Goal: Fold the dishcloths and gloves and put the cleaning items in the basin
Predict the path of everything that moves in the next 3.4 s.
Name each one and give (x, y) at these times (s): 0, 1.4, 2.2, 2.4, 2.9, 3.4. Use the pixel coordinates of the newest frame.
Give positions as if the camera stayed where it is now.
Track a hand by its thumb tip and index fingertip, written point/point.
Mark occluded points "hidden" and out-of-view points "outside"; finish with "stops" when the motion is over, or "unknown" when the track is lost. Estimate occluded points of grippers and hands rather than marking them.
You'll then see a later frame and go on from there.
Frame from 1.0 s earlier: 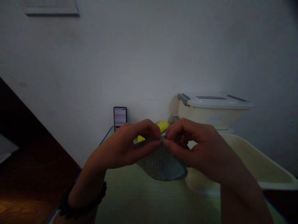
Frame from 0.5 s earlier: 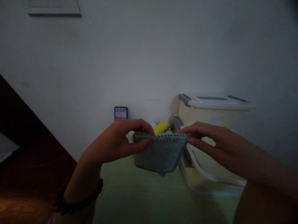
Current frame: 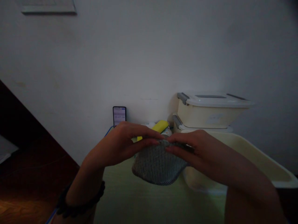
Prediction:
green dishcloth with checkered trim: (158, 163) (164, 136) (162, 133) (162, 133) (158, 137) (151, 148)
left hand: (157, 145)/(163, 141) (150, 143)/(155, 129) (149, 134)/(149, 123) (148, 132)/(150, 123) (141, 134)/(144, 126) (145, 139)/(148, 138)
right hand: (167, 151)/(160, 153) (176, 125)/(167, 121) (171, 141)/(162, 134) (174, 131)/(168, 134) (176, 137)/(164, 128) (149, 142)/(149, 133)

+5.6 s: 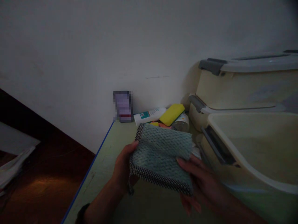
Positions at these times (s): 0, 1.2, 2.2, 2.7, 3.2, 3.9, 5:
green dishcloth with checkered trim: (162, 157) (163, 160) (159, 172) (161, 156) (146, 139) (141, 134) (158, 126)
right hand: (177, 160)/(163, 153) (178, 172)/(172, 146) (175, 195)/(151, 170) (177, 171)/(175, 140) (155, 140)/(153, 126) (151, 135)/(151, 122) (160, 110)/(163, 100)

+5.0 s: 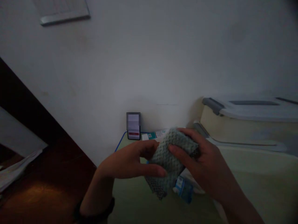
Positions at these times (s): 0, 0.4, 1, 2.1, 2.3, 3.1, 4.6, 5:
green dishcloth with checkered trim: (169, 161) (179, 174) (177, 176) (197, 154) (200, 155) (206, 161) (234, 166) (215, 167)
left hand: (165, 174)/(161, 165) (173, 177)/(175, 171) (178, 178)/(172, 171) (176, 154)/(172, 143) (176, 144)/(177, 132) (181, 136)/(175, 132) (197, 168)/(214, 162) (192, 162)/(210, 157)
right hand: (172, 147)/(173, 136) (189, 184)/(180, 164) (181, 168)/(179, 166) (216, 160)/(212, 156) (214, 166)/(212, 148) (219, 171)/(212, 162) (242, 180)/(225, 150) (217, 171)/(220, 163)

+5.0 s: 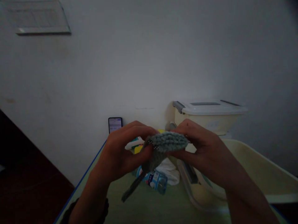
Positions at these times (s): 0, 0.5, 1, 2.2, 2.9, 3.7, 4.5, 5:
green dishcloth with checkered trim: (164, 146) (161, 150) (161, 154) (155, 166) (160, 162) (153, 144) (170, 147) (191, 153)
left hand: (150, 146)/(156, 137) (152, 149)/(151, 143) (152, 149)/(154, 143) (150, 150)/(154, 151) (148, 151)/(153, 143) (144, 143)/(142, 136) (155, 146)/(152, 141) (170, 144)/(166, 142)
right hand: (167, 150)/(167, 143) (167, 148)/(168, 141) (166, 152)/(166, 142) (159, 161)/(160, 153) (161, 150)/(159, 144) (161, 153)/(160, 145) (179, 150)/(173, 144) (199, 149)/(193, 145)

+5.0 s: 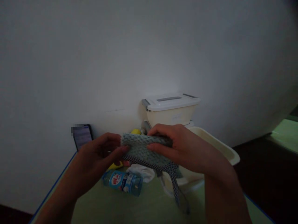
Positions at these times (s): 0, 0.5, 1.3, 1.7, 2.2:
green dishcloth with checkered trim: (148, 152) (190, 144) (184, 161) (184, 171) (144, 179)
cream plastic basin: (200, 159) (200, 159) (193, 167) (192, 191) (129, 209)
left hand: (129, 148)/(127, 147) (167, 173)/(171, 160) (176, 192)/(173, 181) (156, 220)/(158, 216) outside
right hand: (153, 147)/(149, 144) (190, 142)/(181, 138) (187, 159)/(181, 159) (186, 168)/(180, 169) (145, 173)/(137, 170)

